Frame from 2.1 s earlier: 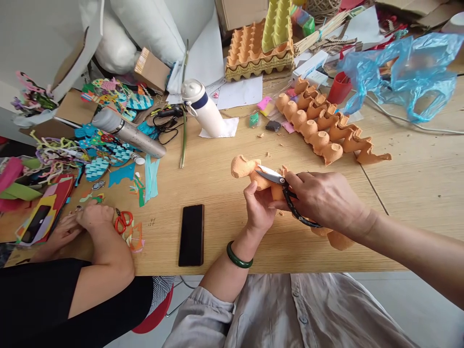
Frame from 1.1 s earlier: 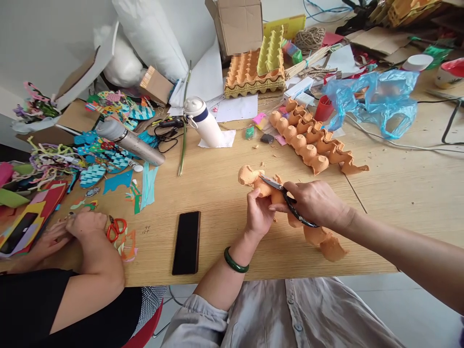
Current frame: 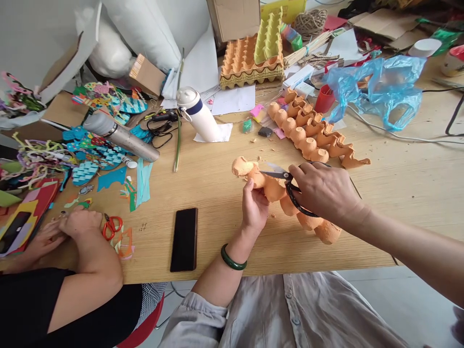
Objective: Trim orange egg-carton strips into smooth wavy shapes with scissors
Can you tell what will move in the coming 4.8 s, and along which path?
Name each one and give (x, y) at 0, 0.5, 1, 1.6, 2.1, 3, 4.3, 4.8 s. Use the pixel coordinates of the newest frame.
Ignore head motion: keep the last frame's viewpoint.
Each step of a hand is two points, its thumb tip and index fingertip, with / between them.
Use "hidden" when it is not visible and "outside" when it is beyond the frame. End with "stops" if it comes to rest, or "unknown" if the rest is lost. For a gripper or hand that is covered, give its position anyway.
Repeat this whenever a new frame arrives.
orange egg-carton strip: (286, 200) (286, 202) (284, 201) (286, 212) (285, 210) (259, 211) (263, 217) (256, 217)
large black-handled scissors: (291, 184) (288, 189) (287, 192) (297, 191) (297, 183) (309, 182) (308, 192) (292, 183)
left hand: (251, 176)/(263, 170) (251, 177)/(264, 170) (253, 178)/(267, 170) (253, 177)/(271, 172) (251, 176)/(267, 170) (244, 161)/(257, 169) (270, 170)/(270, 174) (256, 163)/(263, 170)
right hand: (295, 180)/(298, 178) (291, 188)/(289, 185) (293, 191)/(291, 190) (289, 188)/(295, 191) (277, 188)/(300, 193) (288, 182)/(304, 193) (282, 194)/(308, 205) (273, 184)/(290, 194)

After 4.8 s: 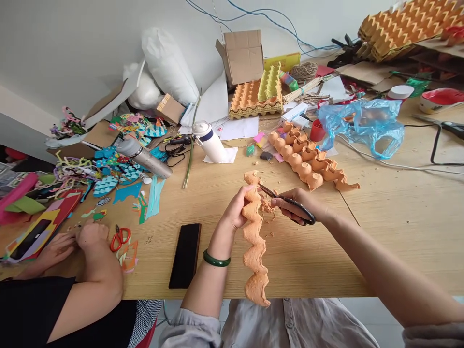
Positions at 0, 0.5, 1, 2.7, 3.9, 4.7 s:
large black-handled scissors: (286, 203) (287, 212) (288, 211) (302, 210) (293, 204) (285, 208)
left hand: (255, 184)/(261, 190) (256, 191)/(260, 199) (256, 192)/(261, 201) (265, 201)/(265, 215) (258, 188)/(274, 193) (257, 185)/(255, 192)
right hand: (268, 203)/(286, 213) (271, 210)/(289, 219) (274, 212)/(287, 220) (290, 220)/(288, 220) (283, 205)/(281, 201) (274, 207)/(282, 207)

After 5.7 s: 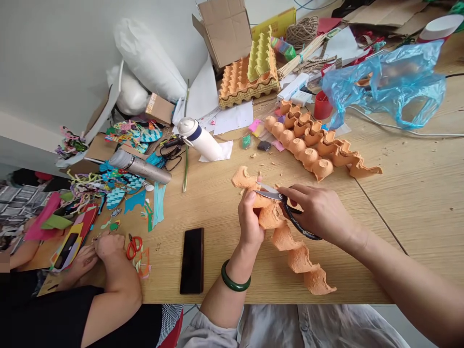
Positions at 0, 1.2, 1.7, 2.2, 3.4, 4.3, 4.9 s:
orange egg-carton strip: (281, 230) hidden (278, 229) (277, 229) (277, 230) (278, 235) (276, 246)
large black-handled scissors: (286, 206) (296, 205) (304, 204) (294, 209) (283, 208) (292, 197) (282, 192)
right hand: (288, 201)/(279, 193) (279, 201)/(277, 214) (283, 184)/(283, 210) (273, 201)/(281, 216) (251, 184)/(270, 217) (260, 195)/(282, 204) (281, 193)/(276, 184)

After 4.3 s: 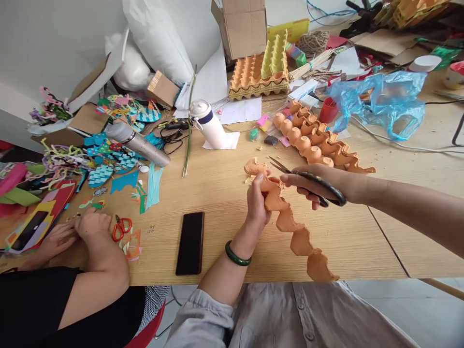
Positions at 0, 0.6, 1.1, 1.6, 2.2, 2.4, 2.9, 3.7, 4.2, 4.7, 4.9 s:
orange egg-carton strip: (285, 218) (282, 228) (279, 231) (274, 231) (249, 219) (247, 210) (257, 209) (276, 215) (280, 220) stops
large black-handled scissors: (304, 183) (287, 183) (289, 185) (287, 186) (281, 177) (287, 175) (286, 177) (280, 185) stops
left hand: (261, 172)/(270, 173) (265, 172)/(278, 177) (268, 174)/(281, 182) (267, 176)/(280, 182) (240, 164)/(251, 170) (240, 156)/(245, 165) (267, 166)/(261, 170) (281, 173)/(271, 162) (283, 177)/(276, 168) (283, 177)/(274, 173) (282, 178)/(274, 173)
right hand: (275, 179)/(293, 190) (287, 184)/(282, 176) (291, 185)/(286, 181) (289, 187)/(289, 184) (276, 179)/(278, 175) (272, 170)/(276, 180) (281, 178)/(277, 170) (280, 183)/(277, 181) (284, 184)/(279, 175) (282, 185)/(278, 181) (281, 186)/(279, 186)

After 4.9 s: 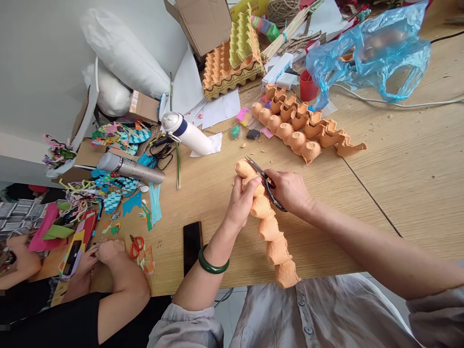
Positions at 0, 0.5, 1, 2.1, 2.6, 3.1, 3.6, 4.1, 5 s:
orange egg-carton strip: (267, 221) (259, 218) (265, 218) (259, 219) (267, 215) (273, 215) (275, 216) (281, 217) (281, 219)
large black-handled scissors: (265, 182) (271, 178) (266, 183) (271, 176) (251, 183) (253, 185) (257, 185) (255, 183) (264, 179)
left hand: (259, 176)/(254, 172) (251, 175)/(247, 171) (259, 176)/(248, 170) (240, 173)/(245, 174) (226, 178)/(240, 172) (230, 180)/(239, 169) (231, 181)/(240, 171) (241, 181)/(248, 176) (242, 179)/(253, 178)
right hand: (266, 182)/(266, 182) (261, 179)/(259, 176) (266, 185)/(264, 187) (253, 179)/(258, 173) (239, 187)/(252, 175) (241, 190)/(255, 178) (251, 186)/(261, 181) (240, 192)/(257, 176) (248, 183)/(269, 177)

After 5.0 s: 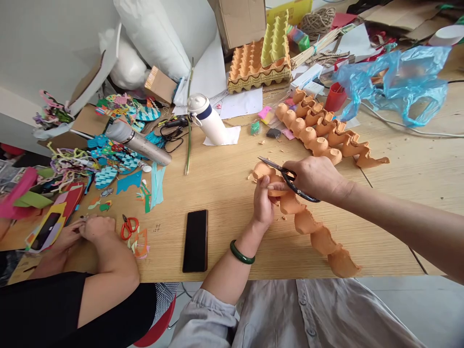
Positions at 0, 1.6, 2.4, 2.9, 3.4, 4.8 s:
orange egg-carton strip: (301, 217) (280, 212) (283, 216) (282, 216) (281, 216) (279, 218)
large black-handled scissors: (287, 177) (342, 169) (325, 178) (318, 174) (317, 172) (314, 177)
left hand: (266, 173)/(275, 174) (278, 158)/(283, 161) (281, 163)/(286, 168) (279, 164)/(280, 163) (275, 163)/(279, 167) (276, 170)/(275, 172)
right hand: (272, 178)/(290, 176) (323, 124)/(310, 178) (311, 137)/(300, 183) (300, 137)/(296, 179) (299, 139)/(295, 175) (289, 142)/(293, 177)

